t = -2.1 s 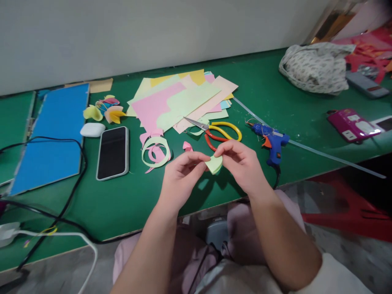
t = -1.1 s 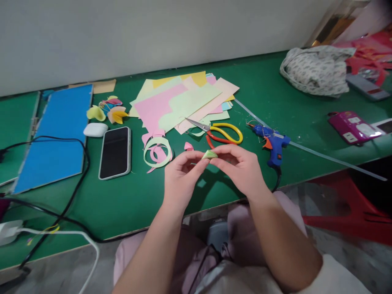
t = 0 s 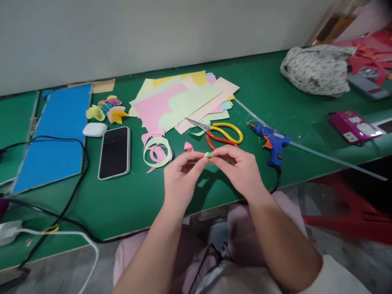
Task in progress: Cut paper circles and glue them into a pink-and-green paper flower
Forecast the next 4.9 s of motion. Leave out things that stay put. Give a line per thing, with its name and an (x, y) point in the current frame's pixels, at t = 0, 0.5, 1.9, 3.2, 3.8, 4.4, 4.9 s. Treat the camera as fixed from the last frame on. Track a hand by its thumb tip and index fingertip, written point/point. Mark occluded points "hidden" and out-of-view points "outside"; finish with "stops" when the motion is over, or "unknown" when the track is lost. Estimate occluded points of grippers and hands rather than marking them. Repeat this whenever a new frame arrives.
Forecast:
light green paper circle: (208, 155) (208, 157) (207, 156) (207, 154) (216, 166) (216, 164) (208, 163)
left hand: (208, 159)/(205, 155) (206, 158)/(205, 156) (206, 156)/(201, 157) (205, 163)/(198, 145) (203, 175)/(203, 160) (204, 175)/(201, 159) (201, 168)/(196, 155)
right hand: (209, 159)/(208, 158) (205, 163)/(207, 164) (210, 160)/(212, 147) (207, 163)/(208, 150) (208, 170)/(206, 160) (216, 167)/(218, 157) (219, 163)/(218, 162)

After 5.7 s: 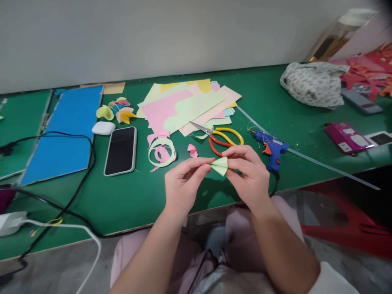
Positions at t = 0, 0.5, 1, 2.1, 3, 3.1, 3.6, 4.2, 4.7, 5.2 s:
light green paper circle: (220, 166) (214, 161) (218, 164) (216, 157) (219, 157) (216, 154) (213, 155) (214, 155) (189, 141) (58, 74)
left hand: (209, 165)/(212, 160) (211, 162)/(209, 154) (216, 166)/(211, 151) (211, 163)/(209, 157) (223, 170)/(218, 150) (220, 166)/(218, 152) (212, 161)/(204, 146) (215, 163)/(209, 157) (178, 144)/(187, 132) unknown
right hand: (222, 164)/(219, 170) (219, 168)/(210, 160) (222, 156)/(222, 150) (221, 155)/(220, 145) (219, 157)/(221, 148) (219, 157)/(221, 151) (216, 158)/(216, 151) (216, 157)/(216, 149) (194, 133)/(192, 129) (62, 50)/(43, 48)

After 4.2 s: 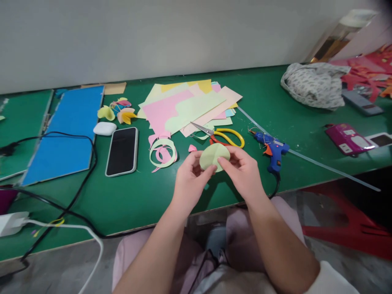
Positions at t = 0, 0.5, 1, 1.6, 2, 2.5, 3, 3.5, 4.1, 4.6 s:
light green paper circle: (215, 156) (191, 143) (64, 78) (122, 92) (126, 99) (131, 104) (130, 99) (124, 96) (132, 91) (130, 91)
left hand: (216, 164)/(211, 158) (180, 146)/(189, 134) unknown
right hand: (218, 158)/(217, 150) (196, 135)/(194, 130) (69, 55)/(50, 53) (124, 89)/(80, 47) (124, 88)/(121, 93) (127, 84)/(134, 103) (127, 87)/(124, 87) (123, 73)/(126, 91) (120, 94)/(118, 100) (121, 93)/(127, 104)

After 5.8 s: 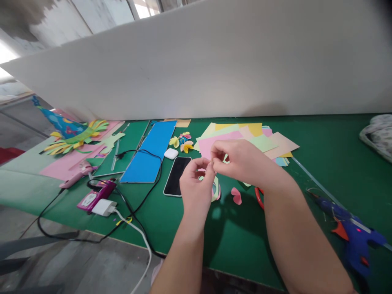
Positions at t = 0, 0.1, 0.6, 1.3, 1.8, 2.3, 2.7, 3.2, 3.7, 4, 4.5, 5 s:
light green paper circle: (214, 162) (215, 162) (216, 165) (231, 153) (220, 161) (213, 160) (217, 156) (213, 154) (209, 155) (209, 155) (208, 160) (204, 157)
left hand: (213, 162)/(211, 164) (214, 163)/(212, 165) (210, 162)/(209, 163) (211, 162)/(212, 163) (210, 162)/(210, 165) (207, 160)/(207, 167) (219, 163)/(219, 156) (214, 159)/(219, 160) (213, 161)/(216, 161) (205, 160)/(196, 152) (204, 162)/(202, 156) (201, 160)/(191, 147)
right hand: (219, 162)/(221, 166) (221, 161)/(225, 164) (219, 160)/(220, 166) (236, 149)/(237, 151) (223, 153)/(224, 156) (219, 160)/(206, 155) (218, 157)/(210, 153) (216, 159)/(208, 155) (216, 154)/(214, 157) (215, 157)/(210, 153) (210, 154)/(202, 159) (207, 154)/(196, 139)

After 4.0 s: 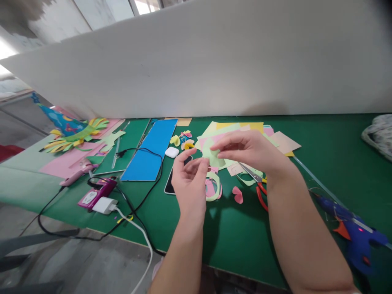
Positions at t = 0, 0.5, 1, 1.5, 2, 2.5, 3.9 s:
light green paper circle: (211, 154) (211, 159) (207, 156) (255, 191) (256, 217) (255, 211) (251, 207)
left hand: (208, 159)/(198, 150) (206, 160)/(204, 154) (204, 158)/(193, 145) (213, 173)/(218, 166) (191, 176)/(185, 163) (194, 182)/(190, 170) unknown
right hand: (218, 155)/(213, 151) (212, 153)/(205, 158) (210, 152)/(199, 137) (255, 187)/(257, 183) (257, 211)/(255, 208) (253, 209)/(256, 200) (248, 215)/(254, 207)

